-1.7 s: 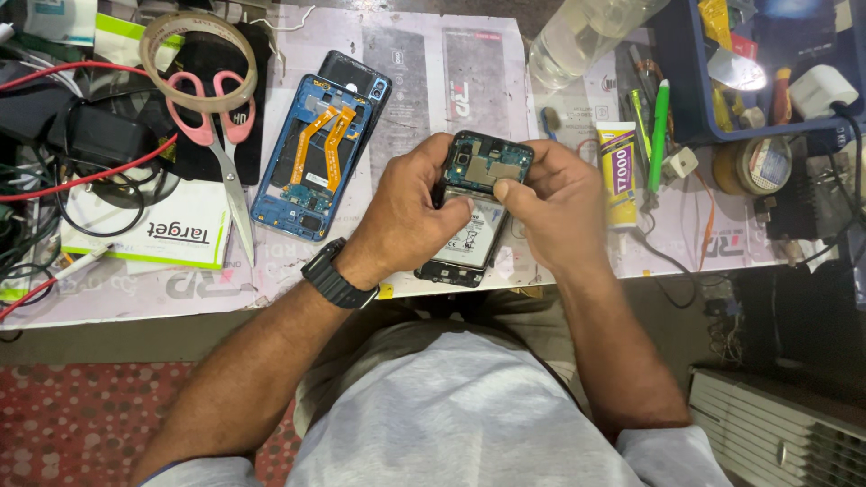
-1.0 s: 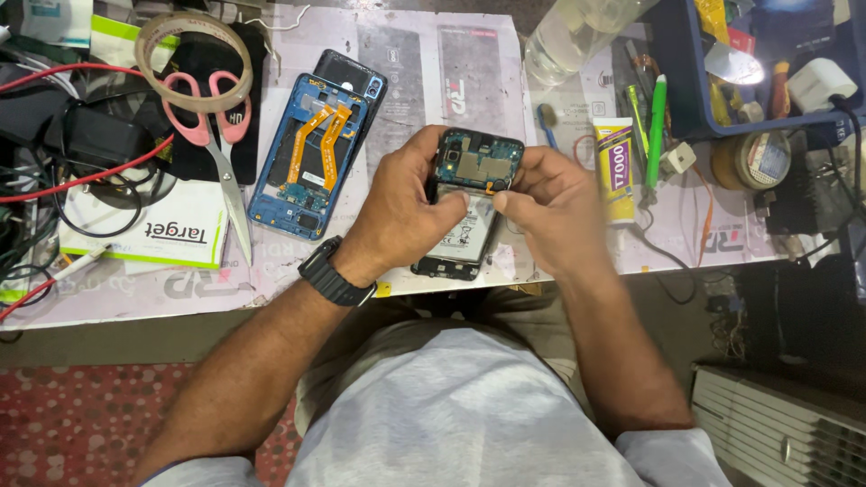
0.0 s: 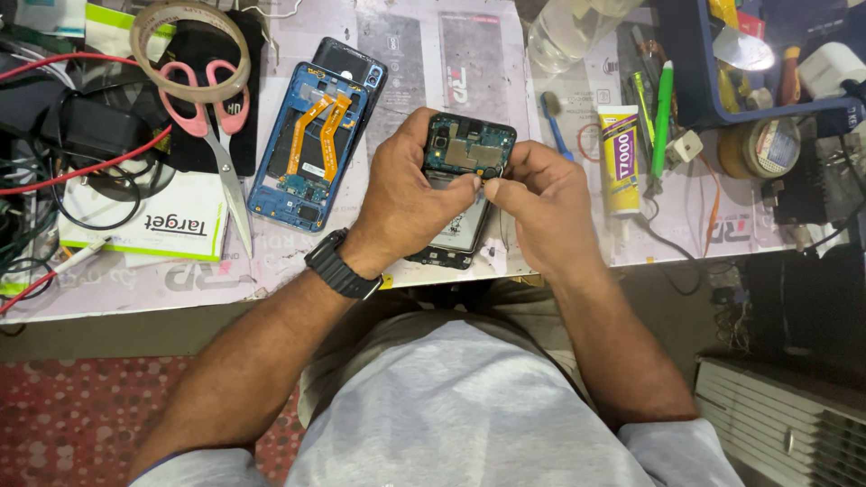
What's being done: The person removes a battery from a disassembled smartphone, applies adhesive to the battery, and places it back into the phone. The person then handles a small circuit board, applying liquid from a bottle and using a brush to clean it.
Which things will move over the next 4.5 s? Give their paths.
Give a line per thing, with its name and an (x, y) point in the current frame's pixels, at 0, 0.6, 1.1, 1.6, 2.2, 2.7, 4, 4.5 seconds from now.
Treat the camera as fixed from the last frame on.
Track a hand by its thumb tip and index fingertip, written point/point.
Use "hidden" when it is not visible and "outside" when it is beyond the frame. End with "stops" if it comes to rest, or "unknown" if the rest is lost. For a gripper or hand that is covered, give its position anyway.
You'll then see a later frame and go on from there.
opened black smartphone with white battery: (460, 191) (480, 169) (457, 144) (449, 140) (477, 163) (476, 161) (485, 163) (485, 163)
small teal circuit board: (303, 191) (303, 191) (303, 191) (303, 191) (303, 191) (303, 191) (303, 191) (294, 174)
left hand: (473, 178)/(463, 144) (482, 188)/(485, 143) (464, 162)/(463, 123) (457, 157)/(452, 116) (474, 179)/(475, 138) (480, 165)/(458, 120) (283, 220)/(249, 186) (284, 218)/(247, 179)
right hand: (490, 189)/(491, 168) (509, 157)/(510, 139) (499, 224)/(501, 180) (491, 240)/(496, 200) (508, 216)/(520, 183) (526, 209)/(536, 185) (300, 194)/(300, 163) (299, 191)/(297, 169)

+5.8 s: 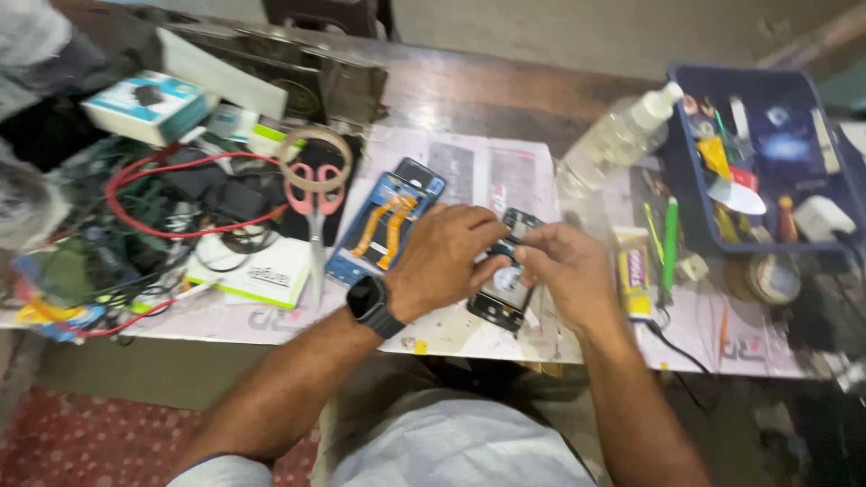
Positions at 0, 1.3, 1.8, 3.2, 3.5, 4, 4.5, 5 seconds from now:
small teal circuit board: (502, 250) (491, 237) (493, 236) (493, 224) (488, 232) (492, 237) (501, 243) (469, 213)
clear plastic spray bottle: (609, 146) (609, 146) (609, 146) (601, 130) (558, 206) (537, 261) (574, 272) (576, 290)
left hand: (502, 264)/(502, 236) (486, 248)/(484, 207) (492, 252)/(488, 210) (487, 236)/(486, 194) (484, 250)/(480, 201) (490, 252)/(483, 206) (498, 267)/(495, 217) (455, 220)/(483, 205)
right hand: (520, 254)/(521, 243) (513, 238)/(518, 226) (575, 147)/(660, 90) (579, 156)/(625, 91) (538, 243)/(598, 145) (526, 293)/(528, 221) (544, 300)/(598, 217) (548, 308)/(631, 251)

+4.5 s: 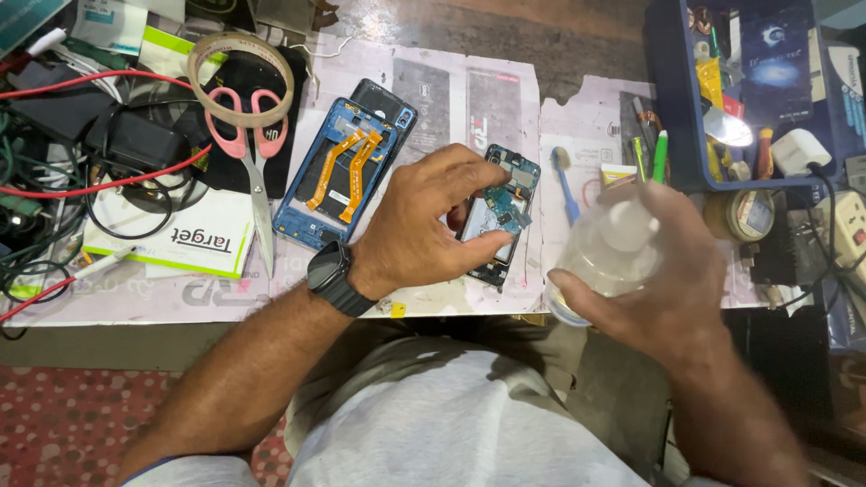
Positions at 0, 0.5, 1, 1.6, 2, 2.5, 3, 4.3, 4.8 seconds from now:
small teal circuit board: (506, 207) (470, 170) (457, 206) (454, 206) (457, 203) (489, 213) (484, 228) (478, 230) (477, 230)
clear plastic spray bottle: (605, 257) (600, 274) (597, 280) (593, 281) (595, 267) (623, 251) stops
left hand: (504, 240)/(504, 178) (455, 183)/(489, 160) (412, 217)/(488, 204) (416, 218)/(490, 195) (419, 214)/(492, 193) (490, 236)/(487, 178) (464, 237)/(476, 206) (455, 248)/(462, 214) (444, 240)/(458, 215)
right hand: (553, 277)/(640, 186) (554, 283)/(674, 231) (557, 299)/(671, 247) (553, 296)/(672, 257) (562, 271)/(707, 256) (502, 261)/(526, 215) (514, 249)/(523, 217) (483, 254)/(506, 210) (481, 255)/(500, 212)

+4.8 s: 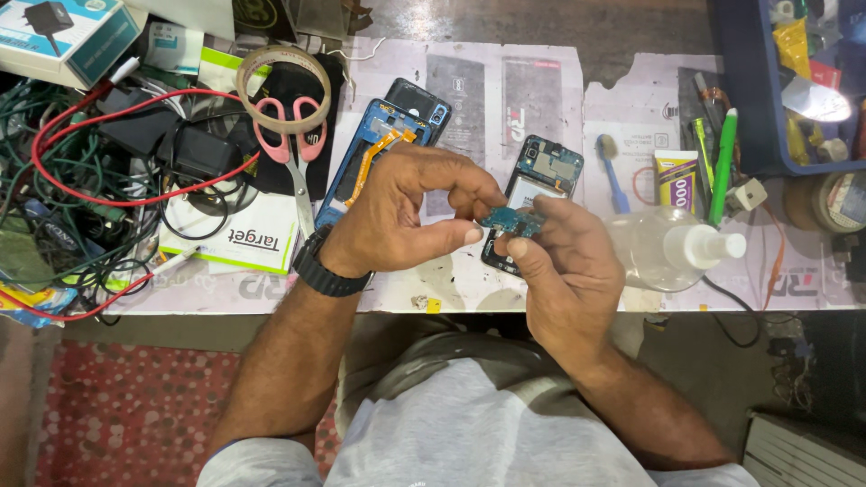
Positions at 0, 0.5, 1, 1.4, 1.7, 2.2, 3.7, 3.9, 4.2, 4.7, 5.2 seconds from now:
small teal circuit board: (513, 222) (514, 222) (513, 224) (514, 225) (518, 228) (518, 234) (525, 225) (526, 235) (524, 242) (525, 267) (506, 263)
left hand: (479, 232)/(493, 207) (483, 236)/(500, 201) (490, 233)/(501, 199) (490, 232)/(502, 199) (489, 232)/(503, 202) (490, 234)/(505, 204) (509, 222)/(516, 205) (505, 231)/(511, 216) (505, 235)/(514, 221) (487, 179)/(487, 159) (451, 138)/(439, 163)
right hand: (518, 246)/(539, 202) (516, 244)/(536, 202) (514, 248)/(531, 206) (514, 249)/(538, 211) (518, 252)/(544, 218) (520, 262)/(547, 228) unknown

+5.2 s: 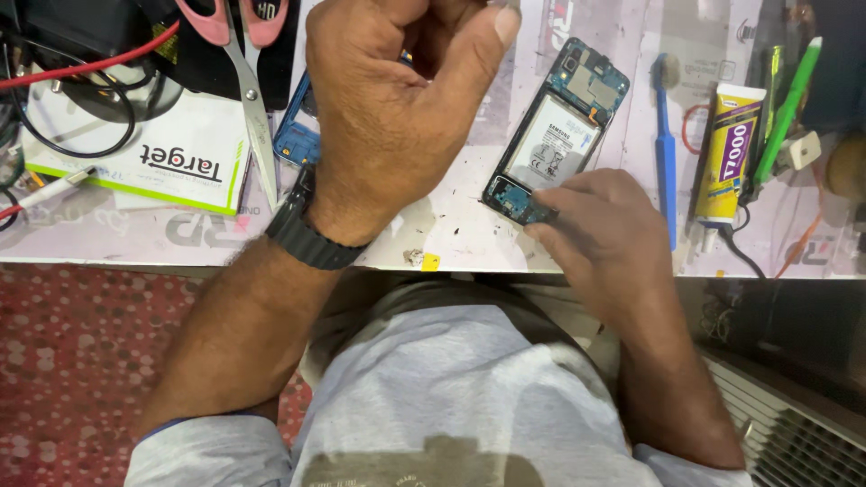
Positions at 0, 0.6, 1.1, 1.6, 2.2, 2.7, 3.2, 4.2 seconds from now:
small teal circuit board: (525, 204) (521, 202) (538, 208) (560, 198) (583, 194) (587, 181) (592, 181) (594, 181)
left hand: (505, 7)/(474, 53) (514, 9)/(490, 29) (524, 26)/(507, 7) (519, 154)/(578, 138) (544, 189)/(579, 163) (567, 167)/(578, 151) (554, 176)/(581, 156) (563, 172)/(577, 159)
right hand: (535, 235)/(543, 196) (535, 229)/(543, 191) (545, 230)/(561, 195) (562, 226)/(588, 184) (585, 231)/(616, 186) (612, 204)/(606, 173) (609, 218)/(622, 173) (602, 213)/(616, 176)

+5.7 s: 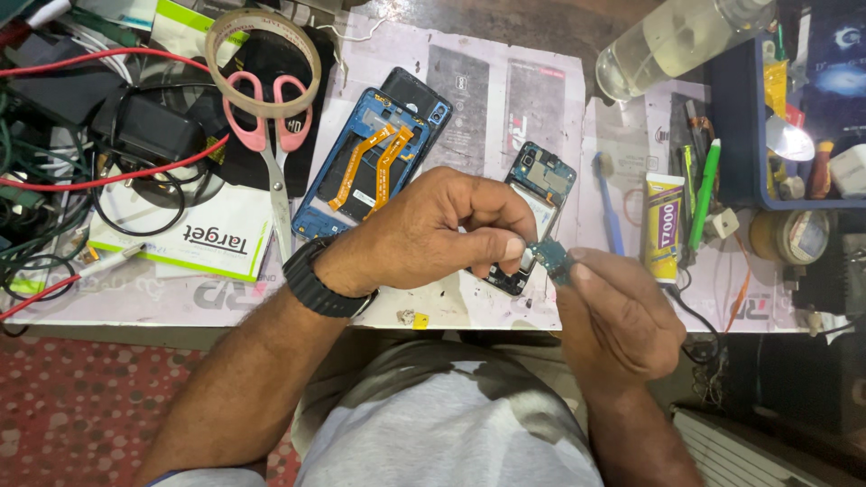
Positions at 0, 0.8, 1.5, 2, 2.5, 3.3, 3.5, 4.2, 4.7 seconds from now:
small teal circuit board: (553, 260) (550, 258) (485, 274) (483, 268) (483, 269) (483, 271) (493, 270) (533, 264) (524, 266)
left hand: (520, 247)/(531, 248) (523, 250)/(520, 250) (489, 158)/(474, 170) (490, 166)/(475, 172) (491, 168)/(477, 173) (497, 170)/(480, 175) (496, 169)/(480, 175) (514, 245)/(524, 229) (510, 240)/(518, 224)
right hand: (562, 275)/(580, 270) (542, 275)/(578, 261) (496, 293)/(500, 273) (497, 288)/(497, 269) (496, 289)/(498, 269) (498, 285)/(498, 273) (514, 279)/(516, 267) (534, 278)/(567, 267) (516, 282)/(545, 247)

